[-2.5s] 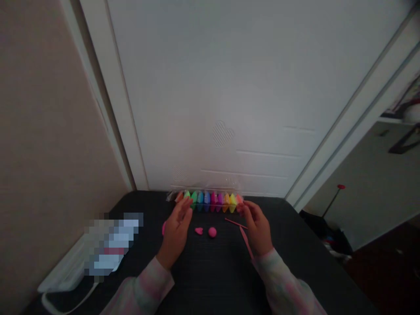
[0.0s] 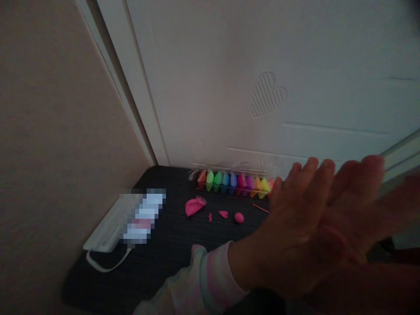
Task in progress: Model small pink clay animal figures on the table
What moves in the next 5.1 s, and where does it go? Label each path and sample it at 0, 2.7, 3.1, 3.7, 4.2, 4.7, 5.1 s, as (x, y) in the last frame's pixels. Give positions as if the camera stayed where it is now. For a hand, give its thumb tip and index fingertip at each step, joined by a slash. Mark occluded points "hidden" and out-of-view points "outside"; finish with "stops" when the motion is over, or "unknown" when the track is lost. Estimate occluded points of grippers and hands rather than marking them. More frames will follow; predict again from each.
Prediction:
pink clay strip: hidden hidden hidden (248, 193) (264, 177) (279, 184) (287, 205)

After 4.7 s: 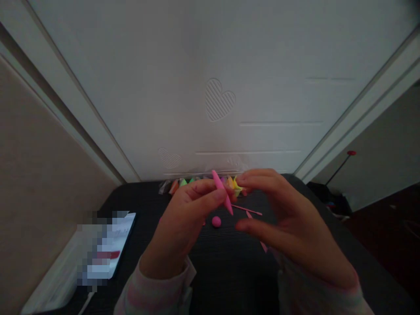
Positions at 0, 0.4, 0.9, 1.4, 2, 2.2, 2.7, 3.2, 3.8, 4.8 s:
pink clay strip: (222, 192) (233, 212) (230, 208) (230, 204) (231, 196) stops
left hand: (229, 188)/(234, 191) (245, 217)/(242, 221) (237, 200)/(238, 213) (238, 197)/(234, 214) (231, 193)/(240, 191) (235, 205)/(243, 190) (236, 207)/(240, 189) (233, 206)/(238, 186) (232, 203)/(236, 189) (227, 203)/(238, 194)
right hand: (235, 226)/(234, 186) (229, 245)/(222, 184) (226, 236)/(224, 185) (221, 227)/(222, 186) (230, 211)/(231, 188) (233, 209)/(233, 192) (235, 210)/(233, 191) (234, 212)/(232, 194) (234, 206)/(228, 193) (234, 205)/(230, 197)

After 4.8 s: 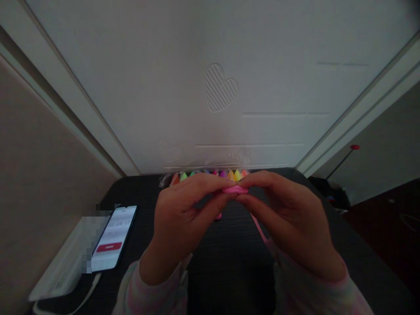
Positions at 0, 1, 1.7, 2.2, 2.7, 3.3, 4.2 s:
pink clay strip: (235, 190) (240, 185) (239, 184) (229, 179) (227, 179) (229, 180) (225, 182)
left hand: (229, 195)/(241, 186) (239, 195)/(236, 172) (238, 198)/(237, 178) (229, 185)/(228, 175) (230, 180)/(233, 177) (227, 180)/(235, 178) (227, 180)/(229, 174)
right hand: (237, 197)/(233, 189) (242, 191)/(237, 186) (238, 191)/(232, 187) (237, 188)/(232, 193) (239, 185)/(229, 183) (240, 181)/(230, 183) (226, 192)/(225, 188)

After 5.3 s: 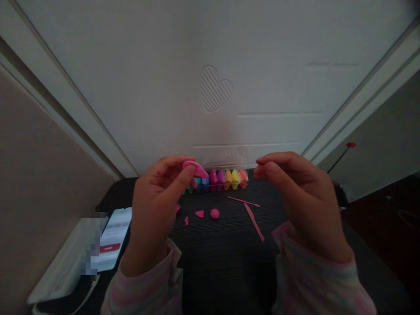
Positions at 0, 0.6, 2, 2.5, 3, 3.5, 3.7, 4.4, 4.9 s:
pink clay strip: (196, 169) (223, 194) (212, 227) (215, 234) (208, 227) (203, 220) (203, 222) (202, 217) (202, 217)
round pink clay piece: (215, 214) (215, 214) (215, 214) (215, 214) (215, 214) (226, 239) stops
left hand: (194, 169)/(194, 161) (224, 191)/(218, 170) (215, 224)/(214, 217) (217, 236)/(221, 230) (206, 224)/(212, 222) (203, 220)/(206, 217) stops
right hand: (263, 167)/(255, 165) (228, 195)/(220, 188) (214, 240)/(212, 232) (210, 248)/(214, 240) (215, 222)/(214, 207) (226, 246)/(222, 231) (228, 239)/(225, 222) (212, 210)/(211, 204) (215, 202)/(216, 197)

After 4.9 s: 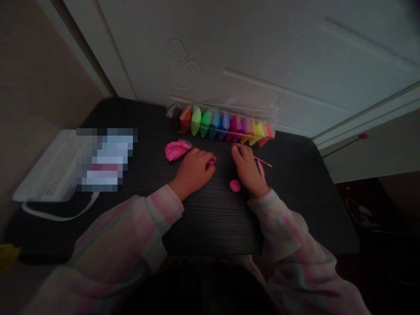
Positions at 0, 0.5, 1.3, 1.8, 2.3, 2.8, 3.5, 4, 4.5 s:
pink clay strip: (212, 162) (211, 163) (212, 163) (211, 162) (211, 161) (212, 159) (211, 158) (215, 157) (223, 168)
round pink clay piece: (234, 186) hidden hidden (231, 188) (233, 185) (232, 187) (231, 186) (233, 184) (234, 177)
left hand: (213, 163)/(214, 165) (212, 163)/(215, 164) (212, 163)/(214, 164) (213, 163)/(215, 163) (212, 162)/(214, 160) (212, 156)/(214, 154) (211, 154)/(211, 152) (216, 156)/(215, 153) (227, 169)/(221, 161)
right hand: (230, 150)/(229, 147) (223, 157)/(225, 151) (220, 160)/(223, 151) (224, 156)/(224, 150) (230, 152)/(229, 148) (227, 155)/(226, 151) (228, 155)/(227, 151) (232, 195)/(230, 181) (229, 183)/(229, 166)

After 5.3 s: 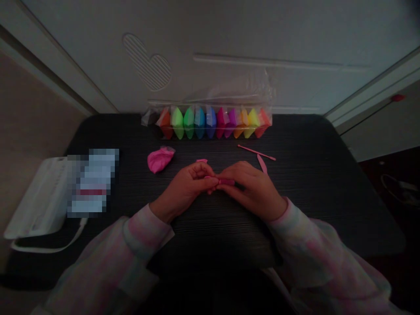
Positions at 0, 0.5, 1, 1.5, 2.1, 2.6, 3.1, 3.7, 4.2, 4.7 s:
pink clay strip: (220, 180) (213, 176) (214, 179) (210, 178) hidden hidden hidden hidden hidden hidden
tiny pink clay bit: hidden hidden hidden (224, 176) (242, 164) (237, 161) (237, 169) (245, 167) (248, 170) hidden
left hand: (220, 182)/(213, 179) (216, 178)/(216, 175) (220, 178)/(221, 178) (219, 178)/(218, 181) (210, 176)/(212, 168) (208, 177)/(210, 176) (209, 176)/(205, 177) (205, 175)/(203, 175) stops
right hand: (219, 188)/(215, 183) (245, 165)/(242, 165) (222, 179)/(215, 174) (223, 178)/(219, 178) (232, 166)/(229, 162) (236, 164)/(232, 162) (240, 165)/(243, 172) (236, 174)/(248, 165) (244, 167)/(246, 175) (201, 220)/(192, 218)

